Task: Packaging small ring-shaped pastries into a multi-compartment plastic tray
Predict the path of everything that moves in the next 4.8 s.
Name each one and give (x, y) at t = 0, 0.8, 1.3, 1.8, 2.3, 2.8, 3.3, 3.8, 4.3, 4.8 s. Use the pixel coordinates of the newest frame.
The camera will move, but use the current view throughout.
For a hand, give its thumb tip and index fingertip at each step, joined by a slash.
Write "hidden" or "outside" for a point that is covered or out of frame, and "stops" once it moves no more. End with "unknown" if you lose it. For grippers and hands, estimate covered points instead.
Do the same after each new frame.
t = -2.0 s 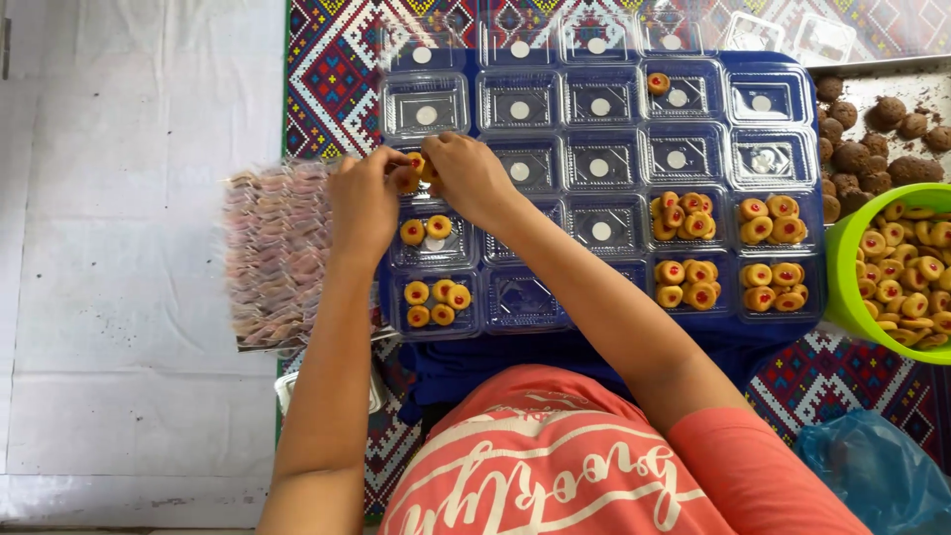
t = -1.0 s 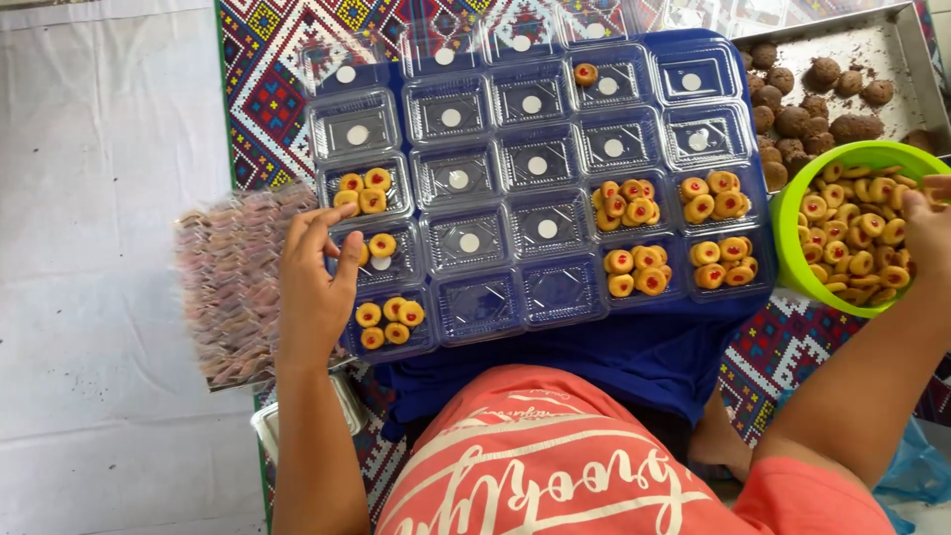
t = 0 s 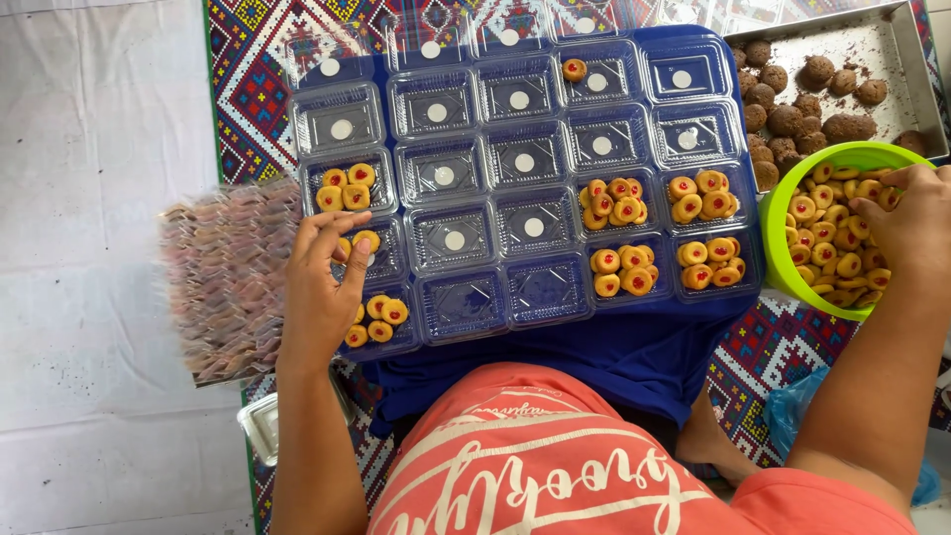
ring pastry with red centre: hidden hidden hidden hidden hidden (883, 202) (526, 179) (341, 176) (321, 178) (309, 172)
ring pastry with red centre: hidden hidden hidden (930, 204) (930, 207) (906, 199) (538, 177) (349, 168) (364, 157) (377, 182)
left hand: (365, 240)/(371, 216) (460, 248)/(471, 223) (828, 249)/(842, 237) (894, 213)/(904, 197) (912, 205)/(919, 195) (892, 189)/(890, 208) (523, 190)/(512, 145) (352, 186)/(341, 159) (335, 187)/(313, 153) (317, 181)/(316, 159)
right hand: (853, 199)/(890, 180) (853, 214)/(869, 184) (944, 217)/outside (909, 225)/(934, 202) (913, 216)/(941, 197) (877, 220)/(907, 192) (522, 209)/(521, 164) (348, 201)/(338, 171) (367, 192)/(355, 156) (384, 191)/(379, 181)

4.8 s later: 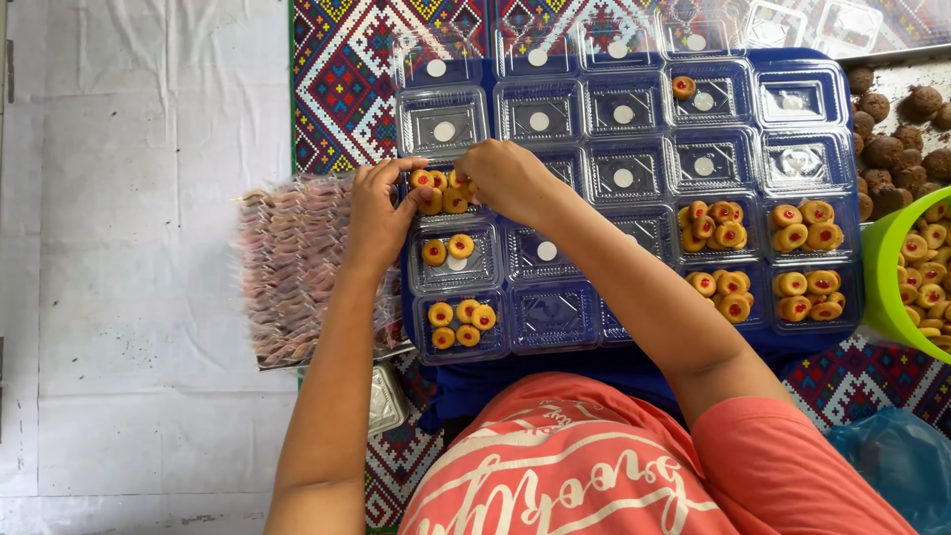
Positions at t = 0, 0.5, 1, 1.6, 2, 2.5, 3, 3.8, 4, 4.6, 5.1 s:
ring pastry with red centre: hidden (477, 181) (467, 166) (453, 185) (456, 180) (460, 173) (466, 163) stops
left hand: (436, 190)/(428, 165) (434, 186)/(430, 166) (440, 189)/(433, 169) (442, 200)/(440, 187) (441, 201)/(438, 192) (440, 199)/(437, 193) (429, 192)/(432, 184) (433, 231)/(426, 211) (433, 242)/(421, 217) (415, 241)/(412, 215) (445, 164)/(443, 150)
right hand: (477, 199)/(474, 189) (469, 195)/(464, 184) (463, 170)/(458, 163) (454, 201)/(454, 185) (457, 202)/(454, 181) (458, 175)/(459, 171) (483, 173)/(478, 172) (931, 225)/outside outside outside (620, 171)/(626, 133)

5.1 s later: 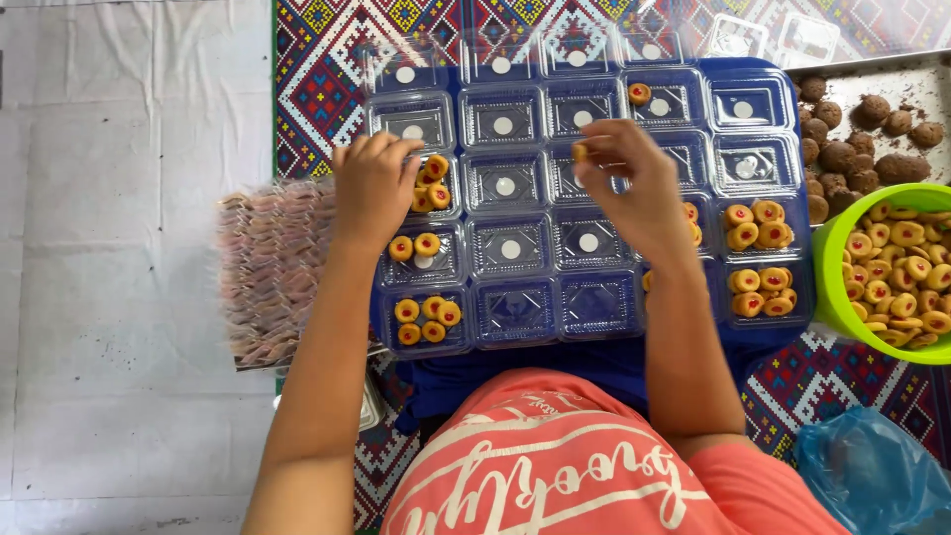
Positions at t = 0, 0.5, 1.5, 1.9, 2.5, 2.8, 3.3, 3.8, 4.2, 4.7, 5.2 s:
ring pastry with red centre: (580, 153) (553, 196) (571, 197) (570, 200) (439, 171) stops
ring pastry with red centre: hidden hidden hidden hidden hidden hidden hidden hidden hidden (890, 233) (464, 196)
left hand: (421, 165)/(420, 152) (435, 166)/(426, 160) (427, 168)/(425, 155) (424, 165)/(425, 164) (401, 183)/(397, 169) (396, 189)/(391, 175) (398, 186)/(396, 173) (377, 210)/(384, 196) (371, 219)/(379, 205) (360, 228)/(365, 212) (430, 210)/(437, 200)
right hand: (583, 170)/(587, 132) (547, 211)/(549, 180) (570, 210)/(569, 183) (567, 213)/(567, 186) (444, 189)/(433, 153) (418, 179)/(395, 141) (436, 185)/(418, 136) (925, 220)/(935, 206) (899, 236)/(910, 224) (875, 239)/(904, 220) (464, 213)/(473, 180)

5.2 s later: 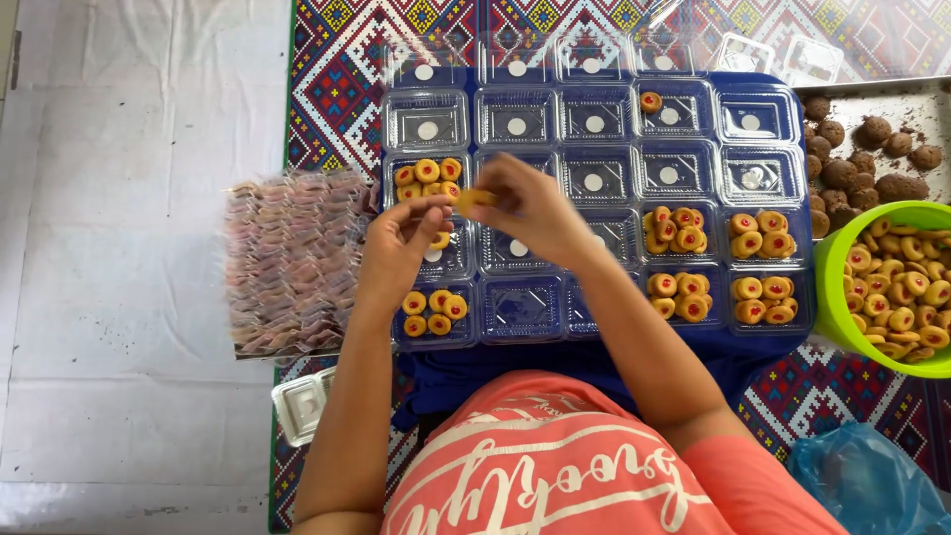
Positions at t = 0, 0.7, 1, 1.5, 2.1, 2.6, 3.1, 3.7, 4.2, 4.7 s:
ring pastry with red centre: (473, 199) (408, 177) (404, 176) (424, 165) (425, 166) stops
left hand: (439, 211)/(446, 202) (406, 195)/(403, 187) (400, 192)/(403, 184) (430, 204)/(422, 181) (428, 184)/(429, 175) (417, 176)/(421, 161) (440, 227)/(441, 208) (415, 237)/(423, 221) (405, 233)/(416, 220) (427, 238)/(439, 227)
right hand: (472, 216)/(481, 184) (425, 192)/(425, 178) (426, 185)/(418, 174) (454, 188)/(444, 170) (503, 172)/(496, 157) outside (926, 250)/outside (946, 246)/(948, 227) (939, 261)/(940, 230) unknown

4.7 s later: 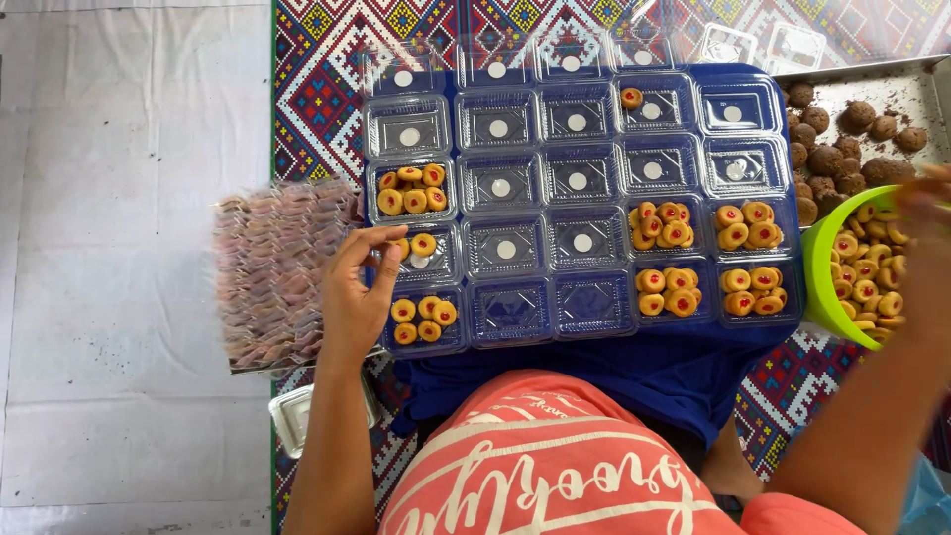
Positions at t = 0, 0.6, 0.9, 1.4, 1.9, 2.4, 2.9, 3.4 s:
left hand: (398, 247)/(411, 234) (372, 113)/(382, 114) (378, 115)/(377, 113) (383, 122)/(383, 116) (334, 214)/(338, 196) (346, 245)/(353, 230) stops

